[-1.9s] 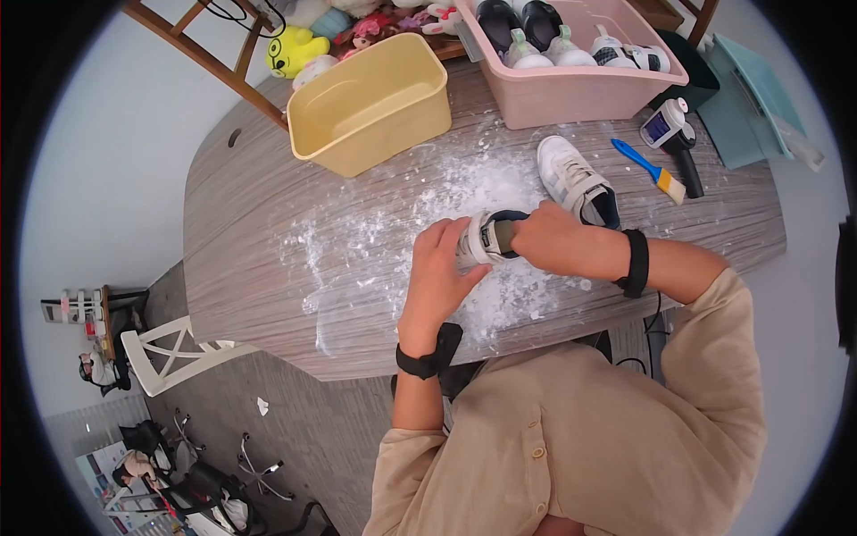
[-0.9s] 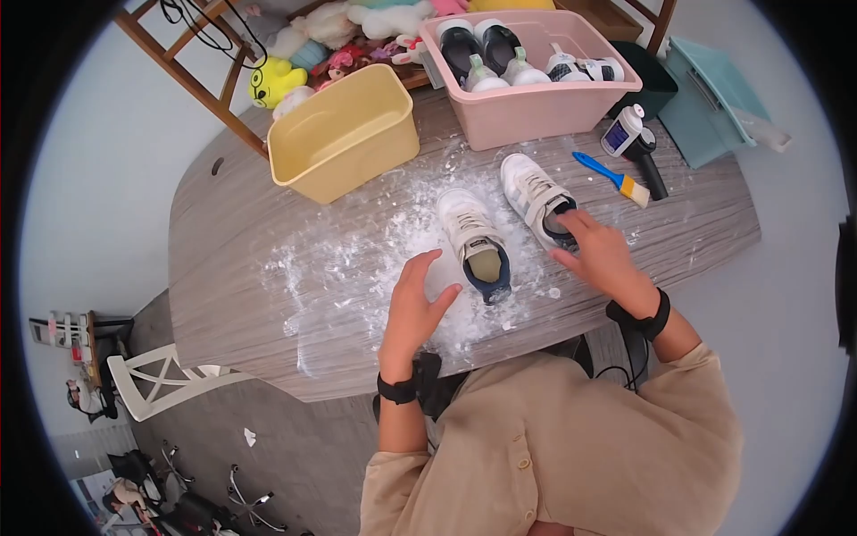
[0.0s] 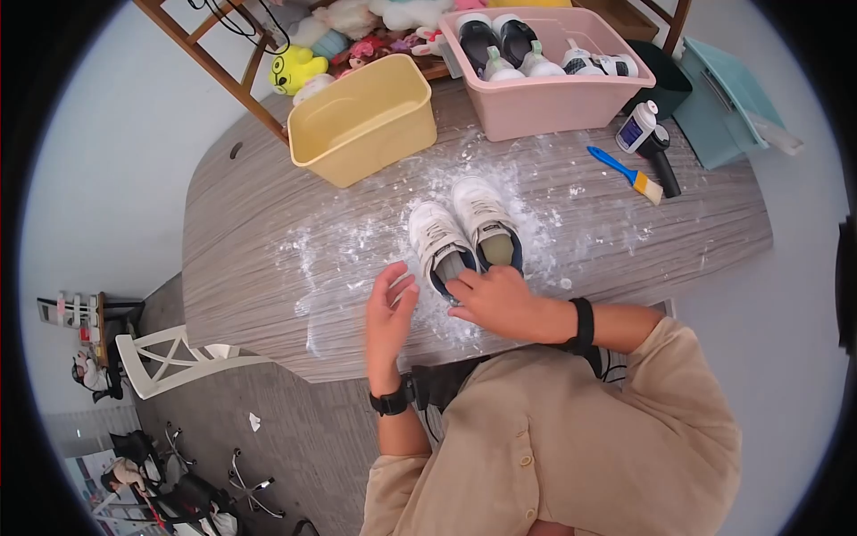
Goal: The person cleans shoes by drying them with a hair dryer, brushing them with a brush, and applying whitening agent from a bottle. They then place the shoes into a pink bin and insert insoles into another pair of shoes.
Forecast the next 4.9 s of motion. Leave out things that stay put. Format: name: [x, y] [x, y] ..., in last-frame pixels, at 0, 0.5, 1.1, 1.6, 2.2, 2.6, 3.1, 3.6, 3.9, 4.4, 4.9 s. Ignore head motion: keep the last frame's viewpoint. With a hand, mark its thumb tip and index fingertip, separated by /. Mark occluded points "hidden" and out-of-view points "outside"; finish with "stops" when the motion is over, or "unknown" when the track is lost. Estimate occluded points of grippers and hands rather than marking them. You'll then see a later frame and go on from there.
white sneaker with olive insole: [487, 225] [499, 218] [514, 223] [478, 211] [500, 219] [510, 232] [510, 233] [509, 234] [511, 233] [507, 215] [513, 230]
white sneaker with gray insole: [442, 248] [452, 236] [456, 232] [441, 283] [435, 214] [455, 237] [457, 240] [456, 239] [458, 241] [455, 237] [462, 244]
left hand: [414, 288]/[401, 266] [456, 275]/[434, 241] [504, 295]/[498, 263] [402, 202]/[426, 201] [489, 283]/[478, 267] [508, 300]/[500, 275] [506, 304]/[500, 278] [507, 301]/[500, 280] [511, 302]/[501, 283] [511, 296]/[498, 276] [508, 308]/[509, 276]
right hand: [459, 315]/[462, 293] [500, 292]/[486, 258] [531, 265]/[528, 238] [593, 236]/[589, 219] [575, 241]/[559, 225] [527, 291]/[512, 278] [526, 296]/[512, 279] [530, 289]/[519, 278] [529, 264]/[510, 241] [509, 281]/[491, 260] [522, 309]/[512, 267]

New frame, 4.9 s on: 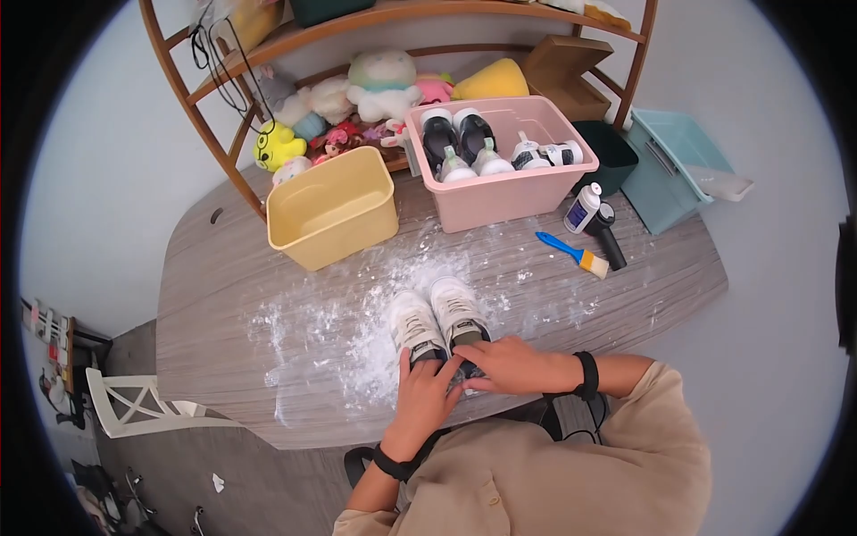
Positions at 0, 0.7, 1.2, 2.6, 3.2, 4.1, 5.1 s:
white sneaker with gray insole: [418, 330] [411, 327] [416, 336] [523, 79] [486, 72] [504, 108] [525, 118]
left hand: [459, 386]/[458, 358] [441, 374]/[440, 353] [389, 340]/[385, 326] [340, 320]/[343, 315] [351, 316]/[354, 311] [351, 328]/[353, 323] [360, 327]/[362, 322]
right hand: [471, 386]/[461, 350] [459, 381]/[451, 350] [450, 391]/[435, 370] [550, 40]/[544, 51] [522, 50]/[517, 62] [516, 90]/[511, 92] [541, 90]/[532, 102]

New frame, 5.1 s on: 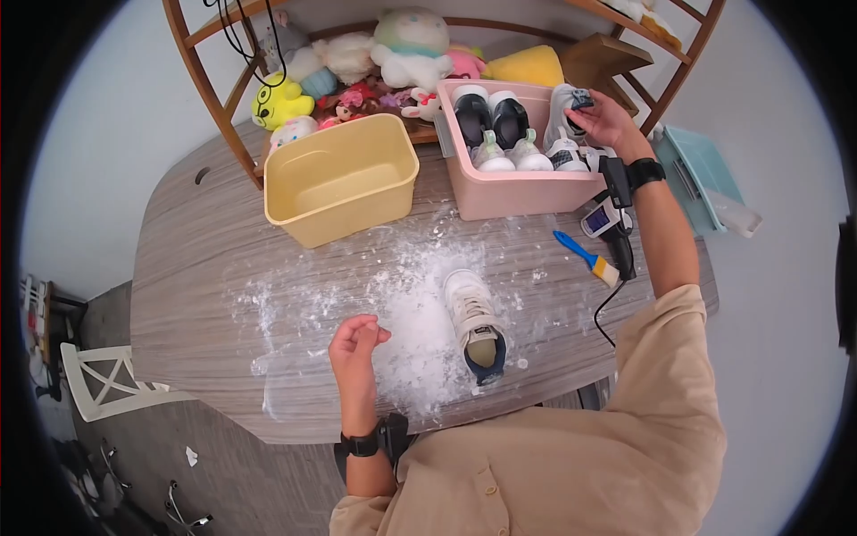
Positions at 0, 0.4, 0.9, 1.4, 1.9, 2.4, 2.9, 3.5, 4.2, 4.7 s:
white sneaker with gray insole: [565, 114] [556, 119] [547, 115] [540, 118] [542, 119] [543, 119] [543, 118] [563, 111] [396, 330] [419, 333]
left hand: [371, 324]/[373, 317] [368, 326]/[370, 319] [370, 328]/[372, 321] [370, 330]/[372, 323] [369, 334]/[371, 327] [370, 333]/[373, 327] [365, 336]/[368, 330] [359, 340]/[361, 333] [354, 334]/[357, 317] [396, 340]/[386, 323]
right hand: [587, 89]/[574, 99] [571, 98]/[564, 109] [566, 92]/[558, 98] [555, 104]/[549, 109] [557, 106]/[555, 108] [552, 92]/[564, 89] [541, 114]/[557, 101] [572, 94]/[590, 95] [467, 388]/[454, 381] [464, 400]/[446, 393]

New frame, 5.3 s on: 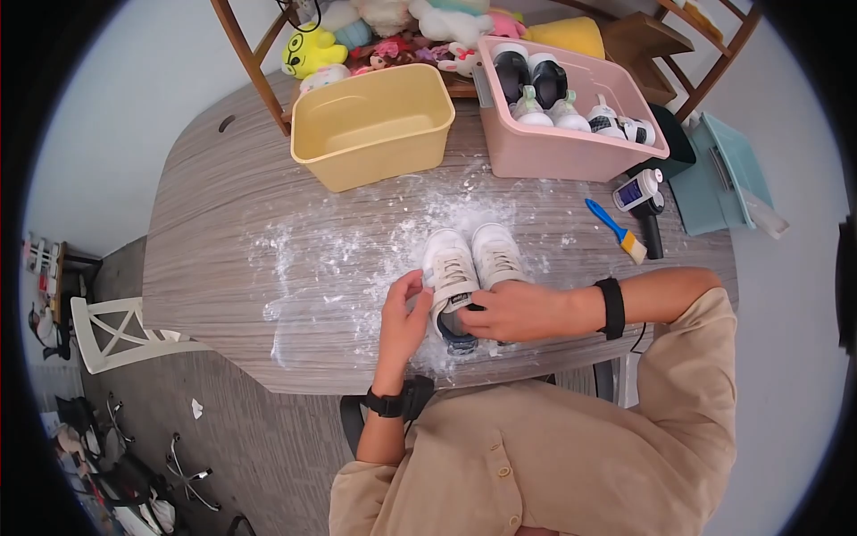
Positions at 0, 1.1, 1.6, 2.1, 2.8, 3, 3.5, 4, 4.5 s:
white sneaker with olive insole: [499, 261] [551, 164] [610, 28] [597, 44] [609, 47] [612, 53] [634, 61] [625, 57] [620, 70]
white sneaker with gray insole: [453, 284] [598, 182] [655, 24] [634, 47] [645, 50] [641, 59] [650, 57] [653, 63] [672, 81]
left hand: [427, 292]/[419, 275] [411, 289]/[409, 274] [409, 294]/[407, 279] [409, 294]/[406, 281] [552, 62]/[541, 53] [616, 36]/[592, 17] [621, 44]/[599, 29] [594, 33]/[588, 23] [590, 54]/[602, 31]
right hand: [496, 328]/[480, 324] [591, 129]/[599, 128] [647, 24]/[654, 37] [622, 39]/[632, 52] [629, 39]/[637, 54] [625, 43]/[636, 54] [633, 47]/[645, 58] [677, 47]/[669, 57] [700, 49]/[696, 67]

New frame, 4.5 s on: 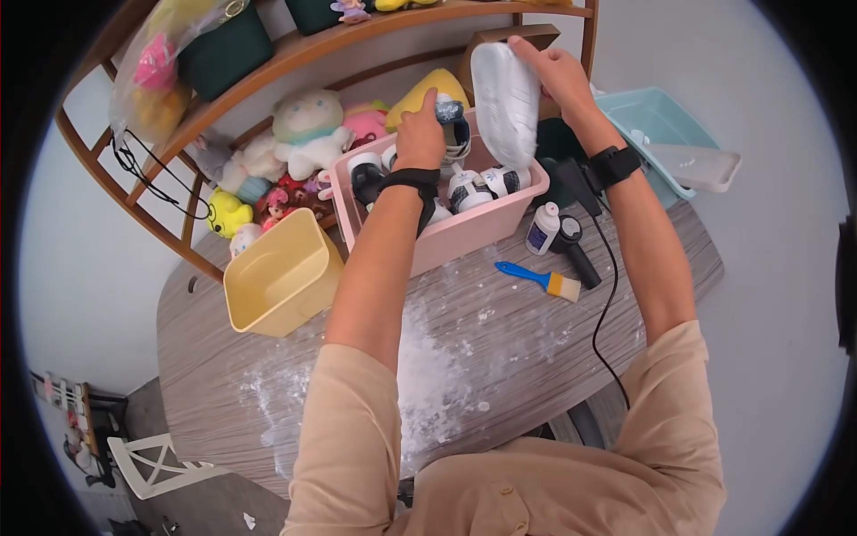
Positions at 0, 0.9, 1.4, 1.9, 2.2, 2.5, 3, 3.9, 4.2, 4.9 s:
white sneaker with olive insole: [453, 129] [474, 149] [463, 157] [453, 161] [451, 159] [451, 161] [451, 159] [446, 162] [446, 160] [442, 155]
white sneaker with gray insole: [506, 105] [512, 117] [523, 106] [493, 96] [475, 111] [473, 115] [477, 108] [477, 141] [476, 145] [475, 154]
left hand: [429, 122]/[431, 90] [457, 145]/[472, 120] [456, 153]/[468, 133] [446, 160]/[448, 139] [435, 160]/[452, 138] [433, 153]/[454, 137] [434, 143]/[452, 133] [435, 143]/[449, 135] [434, 144]/[449, 135] [383, 174]/[377, 132]
right hand: [512, 47]/[530, 66] [504, 83]/[516, 54] [547, 66]/[532, 44] [522, 79]/[496, 56] [495, 94]/[472, 77] [470, 99]/[472, 74] [491, 100]/[472, 68] [493, 134]/[464, 118] [494, 144]/[463, 126] [502, 136]/[486, 110]

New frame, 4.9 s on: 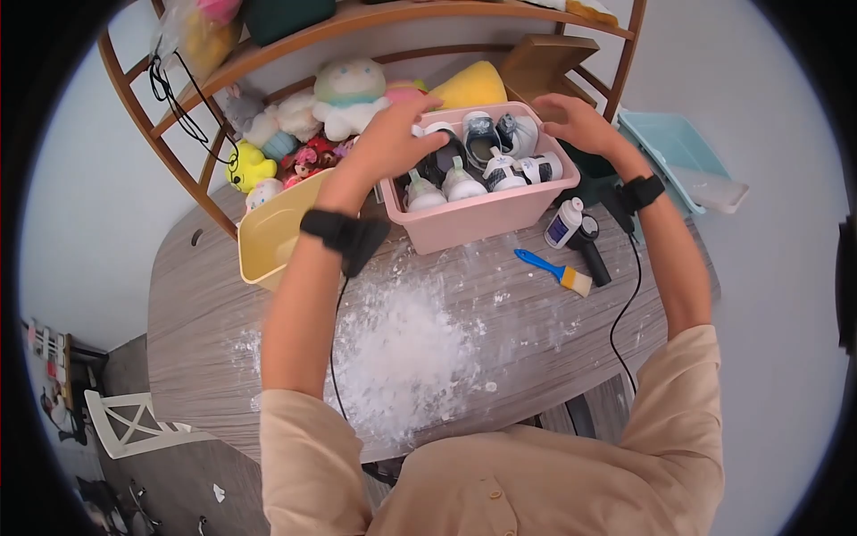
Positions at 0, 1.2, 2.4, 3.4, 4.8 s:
left hand: [439, 140]/[438, 101] [337, 315]/[344, 323] [346, 316]/[352, 322] stops
right hand: [547, 129]/[534, 104] [464, 282]/[460, 283] [479, 262]/[472, 262] [459, 159]/[471, 155] [464, 161]/[468, 160]

